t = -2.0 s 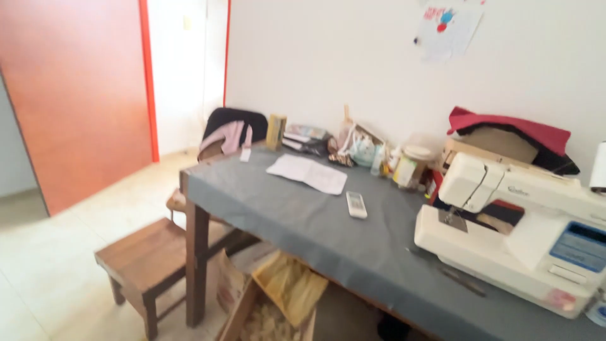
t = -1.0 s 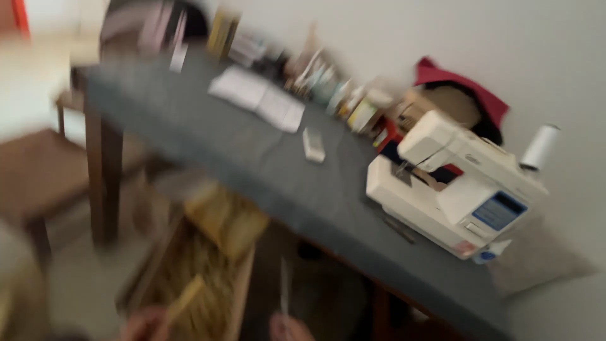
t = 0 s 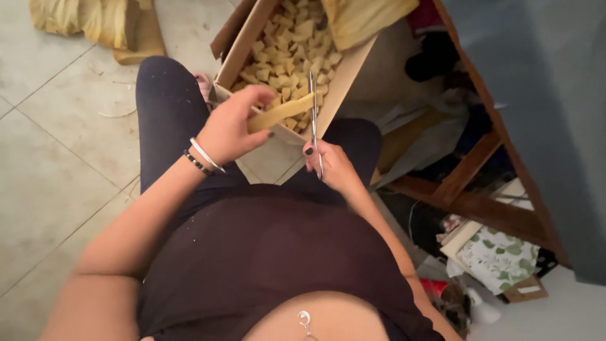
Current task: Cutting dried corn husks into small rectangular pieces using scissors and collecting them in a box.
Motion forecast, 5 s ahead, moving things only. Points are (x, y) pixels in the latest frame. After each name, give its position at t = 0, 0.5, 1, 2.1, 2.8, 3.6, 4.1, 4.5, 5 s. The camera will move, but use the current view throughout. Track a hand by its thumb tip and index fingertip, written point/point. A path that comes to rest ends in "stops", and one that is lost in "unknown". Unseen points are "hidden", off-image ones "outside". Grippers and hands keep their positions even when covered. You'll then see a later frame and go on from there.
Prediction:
metal scissors: (314, 128) (311, 140) (311, 137) (303, 137) (300, 131) (302, 135) (297, 129) (299, 136) (295, 131)
narrow yellow husk strip: (279, 113) (273, 107) (271, 105) (279, 104) (277, 103) (274, 99) (276, 102) (278, 98) (272, 100)
left hand: (270, 133)/(274, 99) (257, 125)/(262, 107) (260, 121)/(264, 104) (275, 116)/(279, 95) (280, 115)/(281, 93) (274, 110)/(274, 91) (277, 109)/(279, 91) stops
right hand: (302, 148)/(306, 162) (300, 160)/(300, 161) (301, 157)/(302, 167) (296, 157)/(295, 161) (291, 150)/(300, 168) (296, 159)/(297, 163) (288, 149)/(295, 165) (292, 156)/(293, 159) (287, 151)/(298, 169)

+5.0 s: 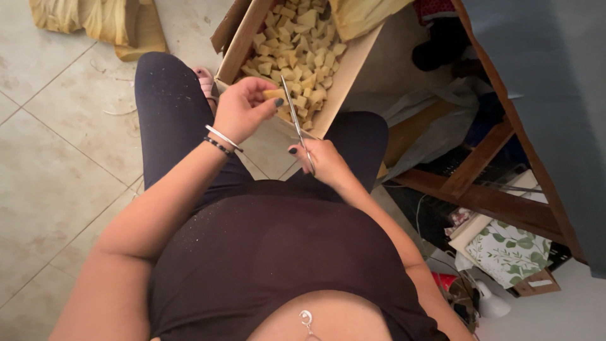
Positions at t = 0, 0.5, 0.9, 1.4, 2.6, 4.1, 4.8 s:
metal scissors: (297, 126) (297, 122) (297, 130) (299, 127) (377, 148) (347, 137) (310, 131)
large wrinkled yellow husk sheet: (365, 13) (365, 13) (365, 13) (365, 13) (365, 13) outside (207, 42)
narrow yellow husk strip: (273, 95) (282, 96) (287, 99) (282, 92) hidden hidden hidden
left hand: (279, 101)/(277, 87) (285, 99)/(281, 91) (286, 100)/(281, 91) (277, 92)/(276, 84) outside (332, 62)/(324, 52) (311, 97)/(287, 74)
right hand: (289, 146)/(301, 165) (290, 145)/(296, 158) (288, 150)/(292, 153) (293, 144)/(292, 161) (370, 162)/(350, 167) (329, 152)/(330, 150) (291, 151)/(301, 144)

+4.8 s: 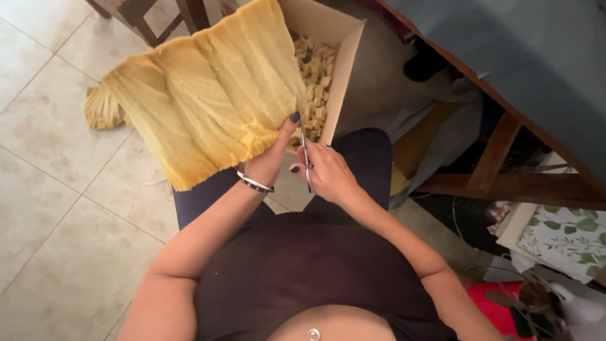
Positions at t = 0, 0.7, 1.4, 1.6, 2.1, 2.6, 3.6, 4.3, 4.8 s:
metal scissors: (305, 147) (309, 140) (314, 132) (315, 136) (311, 131) (312, 140) (356, 130) (382, 149) (329, 157)
large wrinkled yellow husk sheet: (204, 93) (212, 88) (225, 94) (228, 91) (229, 118) (241, 128) (277, 54) (341, 46) (341, 46)
narrow yellow husk strip: hidden hidden hidden hidden hidden hidden (289, 146) (283, 146) (293, 134)
left hand: (295, 116)/(275, 104) (294, 117)/(266, 100) (301, 136)/(282, 115) (302, 137)/(282, 116) (297, 156)/(286, 138) (294, 164)/(280, 144) (305, 124)/(288, 105) (295, 116)/(283, 116) (297, 132)/(298, 120)
right hand: (291, 166)/(301, 160) (295, 165)/(305, 171) (299, 155)/(308, 161) (300, 156)/(308, 166) (300, 150)/(307, 157) (301, 153)/(306, 167) (367, 131)/(340, 155) (391, 156)/(364, 173) (322, 179)/(322, 177)

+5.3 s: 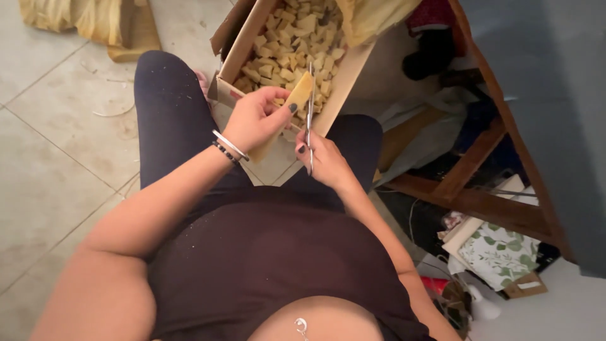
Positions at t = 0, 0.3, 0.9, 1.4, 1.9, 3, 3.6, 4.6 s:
metal scissors: (310, 121) (309, 116) (307, 130) (311, 137) (309, 134) (308, 132) (302, 137) (307, 124)
narrow yellow husk strip: (284, 114) (288, 112) (288, 99) (288, 93) (290, 92) (279, 93) (286, 103) (285, 101)
left hand: (291, 109)/(294, 97) (297, 109)/(297, 105) (283, 96)/(283, 93) (281, 86)/(280, 89) (287, 88)/(283, 93) (274, 103)/(277, 88) (287, 115)/(288, 92) (275, 107)/(276, 83)
right hand: (295, 143)/(296, 145) (296, 138)/(295, 146) (296, 154)/(298, 154) (306, 158)/(305, 163) (304, 153)/(304, 163) (303, 152)/(305, 164) (296, 158)/(296, 162) (297, 143)/(301, 162)

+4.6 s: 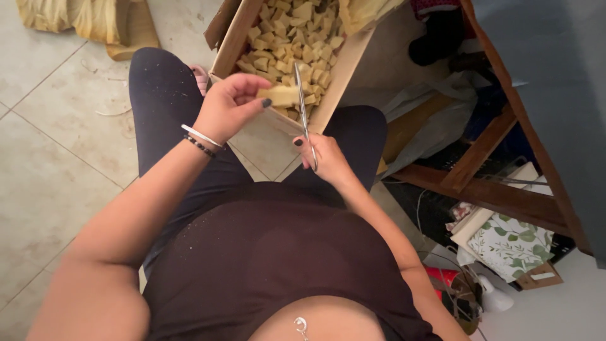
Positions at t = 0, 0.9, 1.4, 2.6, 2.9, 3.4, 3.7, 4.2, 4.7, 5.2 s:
metal scissors: (304, 118) (298, 131) (299, 131) (357, 108) (358, 105) (351, 108) (354, 107) (372, 125) (311, 135) (316, 133)
large wrinkled yellow husk sheet: (367, 11) (367, 11) (367, 11) (367, 11) (367, 11) (367, 11) (367, 11) outside (264, 14) (271, 32)
left hand: (269, 102)/(269, 78) (279, 90)/(271, 80) (279, 86)/(273, 75) (308, 72)/(318, 53) (310, 40)/(315, 9) (307, 63)/(312, 31) (345, 5)/(325, 4) (335, 35)/(325, 18) (294, 89)/(283, 64) (320, 107)/(308, 74)
right hand: (294, 138)/(300, 158) (292, 151)/(291, 155) (291, 152)/(294, 156) (325, 119)/(338, 118) (326, 116)/(338, 118) (320, 118)/(331, 114) (323, 117)/(335, 115) (357, 137)/(350, 137) (294, 158)/(301, 146) (289, 152)/(305, 139)

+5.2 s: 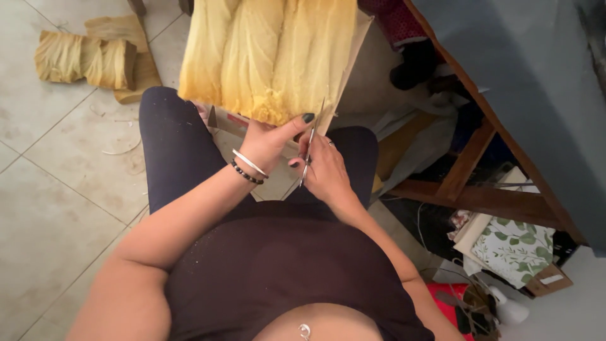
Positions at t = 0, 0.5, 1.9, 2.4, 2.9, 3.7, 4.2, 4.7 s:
metal scissors: (311, 142) (316, 133) (338, 171) (342, 136) (343, 132) (328, 130) (315, 124) (362, 127)
large wrinkled yellow husk sheet: (267, 57) (263, 57) (289, 122) (291, 122) (286, 122) (268, 134) (253, 131) (279, 60)
narrow yellow husk strip: hidden hidden hidden hidden hidden hidden (311, 99) (309, 135)
left hand: (312, 117)/(300, 91) (314, 117)/(301, 96) (311, 103)/(310, 83) (318, 92)/(321, 71) (323, 98)/(310, 87) (310, 94)/(280, 89) (300, 95)/(283, 97) (290, 3)/(271, 17)
right hand: (288, 159)/(301, 150) (297, 151)/(303, 155) (318, 177)/(329, 163) (343, 165)/(348, 170) (329, 164)/(352, 156) (320, 153)/(330, 157) (309, 140)/(322, 166) (373, 136)/(343, 153)

